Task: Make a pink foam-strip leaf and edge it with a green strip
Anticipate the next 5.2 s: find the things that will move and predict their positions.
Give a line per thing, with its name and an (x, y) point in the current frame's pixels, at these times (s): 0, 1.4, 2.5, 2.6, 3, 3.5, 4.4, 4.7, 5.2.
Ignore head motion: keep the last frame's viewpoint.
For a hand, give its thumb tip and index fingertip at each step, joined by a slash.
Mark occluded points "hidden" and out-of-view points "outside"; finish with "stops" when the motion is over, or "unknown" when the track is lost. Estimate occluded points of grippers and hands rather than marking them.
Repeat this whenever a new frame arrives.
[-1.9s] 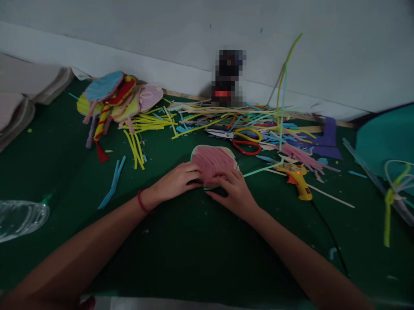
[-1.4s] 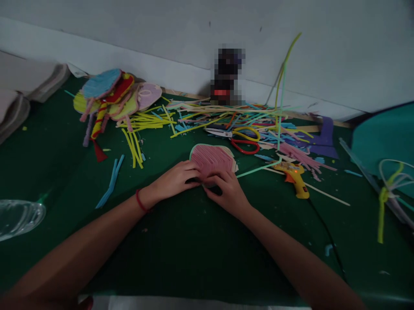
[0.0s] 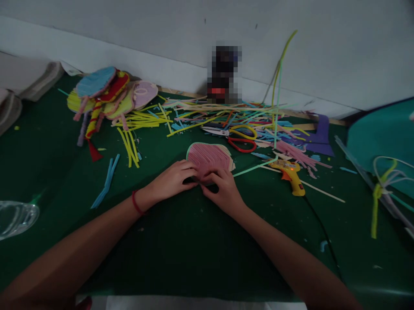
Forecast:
mint green edging strip: (237, 175) (237, 175) (237, 176) (237, 176) (249, 171) (225, 178) (224, 179) stops
right hand: (204, 185)/(202, 183) (204, 185)/(202, 183) (204, 185)/(202, 183) (204, 184)/(202, 183) (217, 186)/(213, 179) (226, 178)/(224, 173) (226, 180)/(227, 179) (226, 179)/(223, 176) (226, 178)/(220, 176)

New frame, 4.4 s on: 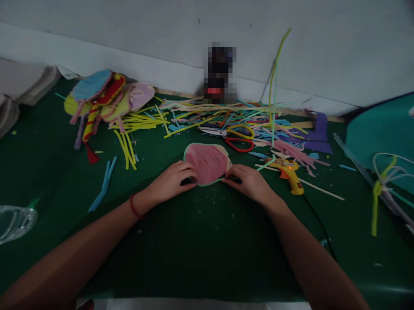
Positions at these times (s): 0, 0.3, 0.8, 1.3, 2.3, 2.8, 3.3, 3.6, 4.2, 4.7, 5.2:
pink foam-strip leaf: (207, 164) (206, 164) (207, 164) (207, 163) (207, 163) (207, 163) (208, 162) (208, 161) (208, 158) (208, 158) (209, 155)
left hand: (197, 185)/(198, 181) (197, 185)/(198, 181) (197, 185)/(198, 182) (197, 184)/(198, 181) (193, 183)/(198, 183) (192, 182)/(199, 182) (192, 181)/(199, 180) (195, 181)/(197, 179) (195, 178)/(197, 176) (195, 177)/(197, 174) (209, 172)/(208, 167)
right hand: (224, 180)/(225, 179) (223, 179)/(221, 176) (223, 178)/(218, 176) (223, 177)/(219, 176) (223, 177)/(219, 176) (223, 177)/(220, 176) (223, 176)/(220, 175) (223, 176)/(219, 175) (221, 173)/(219, 173) stops

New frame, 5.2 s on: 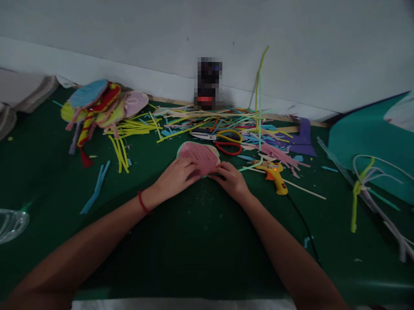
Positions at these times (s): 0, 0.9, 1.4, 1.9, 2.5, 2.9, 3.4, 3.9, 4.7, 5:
pink foam-strip leaf: (199, 158) (192, 156) (179, 169) (188, 165) (197, 172) (185, 162) stops
mint green edging strip: (207, 176) (212, 173) (206, 188) (215, 188) (219, 198) (209, 178) (201, 176) (200, 177) (201, 176) (203, 174)
yellow hot glue gun: (274, 174) (274, 174) (269, 168) (278, 156) (248, 164) (240, 170) (234, 171) (231, 171) (233, 170) (237, 168)
left hand: (198, 175)/(198, 170) (182, 158)/(176, 152) (172, 174)/(168, 165) (182, 168)/(180, 163) (195, 181)/(192, 175) (184, 172)/(182, 162) stops
right hand: (210, 175)/(208, 174) (247, 166)/(245, 165) (271, 171)/(273, 173) (268, 166)/(277, 162) (238, 177)/(250, 170) (227, 186)/(246, 174) (225, 187)/(241, 172) (224, 188)/(239, 174) (229, 187)/(241, 174) (231, 186)/(244, 174)

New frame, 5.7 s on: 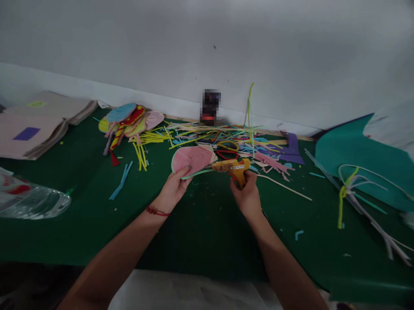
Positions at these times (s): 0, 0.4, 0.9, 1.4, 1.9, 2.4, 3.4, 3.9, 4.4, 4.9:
mint green edging strip: (208, 171) (208, 170) (209, 169) (209, 168) (210, 168) (211, 168) (212, 167) (213, 167) (218, 177) (210, 178)
yellow hot glue gun: (235, 167) (237, 167) (239, 167) (241, 166) (244, 165) (245, 165) (248, 164) (250, 163) (261, 171) (263, 174)
left hand: (190, 167)/(189, 161) (190, 167)/(189, 159) (189, 167)/(190, 159) (188, 167)/(188, 161) (188, 168)/(188, 161) (188, 167)/(188, 161) (188, 168)/(188, 161) (189, 168)/(188, 161) (193, 169)/(192, 164) (185, 160)/(181, 154)
right hand: (231, 180)/(240, 173) (232, 179)/(242, 172) (235, 179)/(244, 172) (237, 179)/(246, 172) (239, 177)/(248, 172) (241, 177)/(249, 172) unknown

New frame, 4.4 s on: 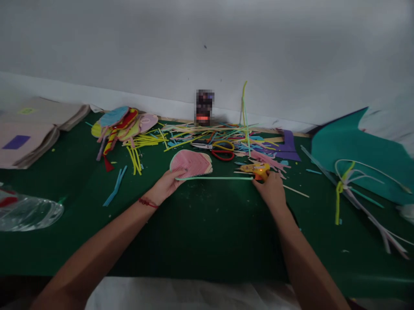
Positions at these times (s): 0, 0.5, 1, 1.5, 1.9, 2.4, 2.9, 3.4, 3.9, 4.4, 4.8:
mint green edging strip: (213, 178) (205, 180) (205, 180) (204, 177) stops
left hand: (188, 171)/(186, 167) (179, 162)/(176, 157) (187, 180)/(189, 178) (188, 176)/(190, 177) (188, 177)/(191, 177) (192, 177)/(194, 177) (192, 176)/(195, 175) stops
right hand: (252, 176)/(264, 172) (217, 179)/(218, 175) (214, 180)/(213, 182) (214, 177)/(214, 179) (215, 175)/(214, 178) stops

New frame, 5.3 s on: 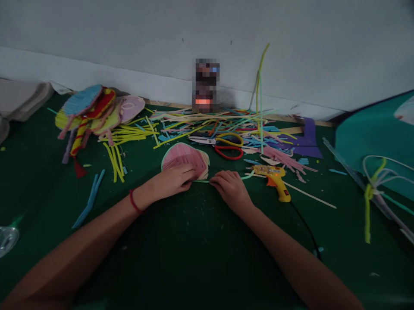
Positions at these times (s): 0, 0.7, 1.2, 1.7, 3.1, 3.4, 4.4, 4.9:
right hand: (212, 182)/(211, 183) (214, 180)/(211, 182) (213, 180)/(206, 175) (213, 179)/(207, 177) (214, 180)/(206, 178) (213, 180)/(205, 178) (213, 180)/(206, 179) (212, 179)/(210, 182)

